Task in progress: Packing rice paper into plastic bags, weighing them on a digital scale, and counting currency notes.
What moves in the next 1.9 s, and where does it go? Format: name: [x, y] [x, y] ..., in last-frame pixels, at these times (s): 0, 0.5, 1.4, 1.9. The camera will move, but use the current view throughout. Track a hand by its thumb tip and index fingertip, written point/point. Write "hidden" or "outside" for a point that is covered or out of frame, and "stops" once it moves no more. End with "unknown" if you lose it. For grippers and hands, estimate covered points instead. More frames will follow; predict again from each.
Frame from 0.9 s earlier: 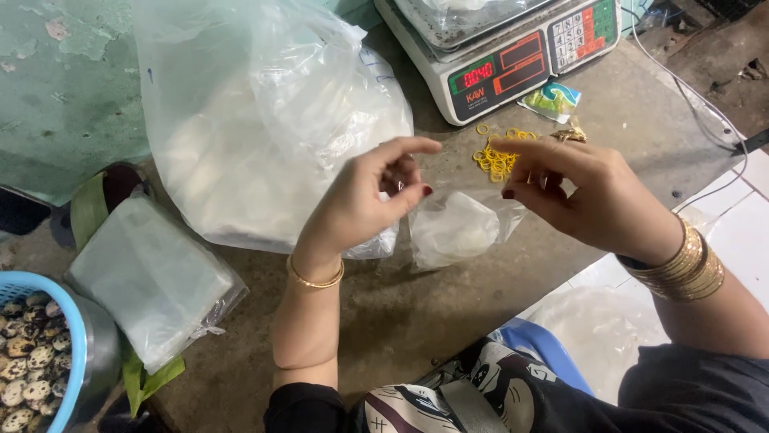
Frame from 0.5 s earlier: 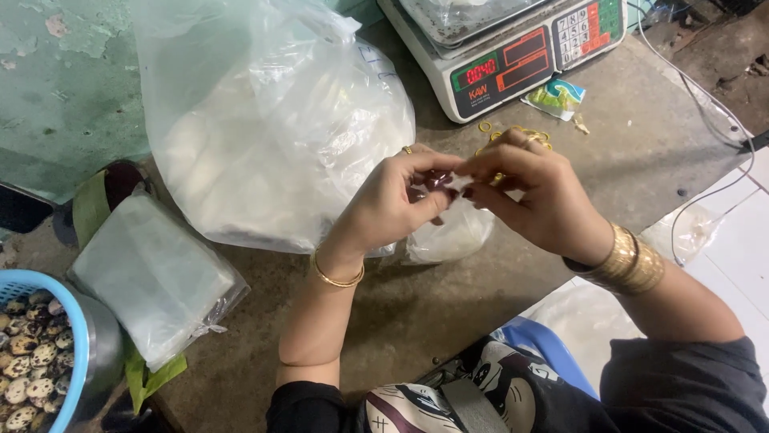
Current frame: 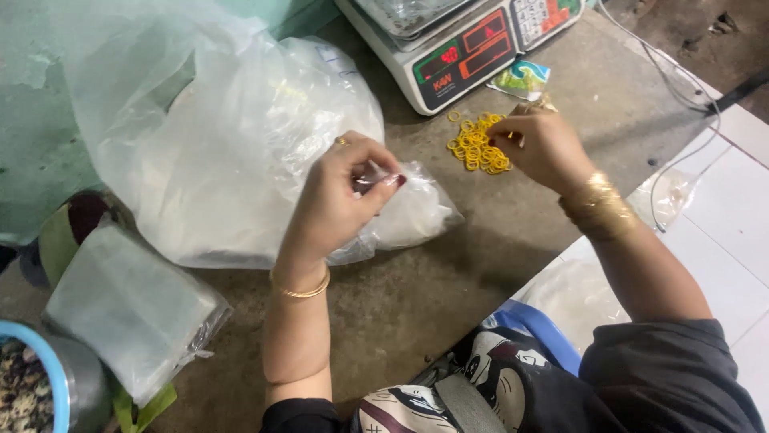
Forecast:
small clear plastic bag of rice paper: [410, 212] [416, 206] [446, 206] [426, 198]
left hand: [394, 180]/[397, 169] [407, 178]/[407, 175] [434, 173]/[436, 143] [410, 164]/[401, 157]
right hand: [496, 137]/[490, 128] [501, 148]/[500, 135] [461, 161]/[455, 157] [448, 176]/[428, 147]

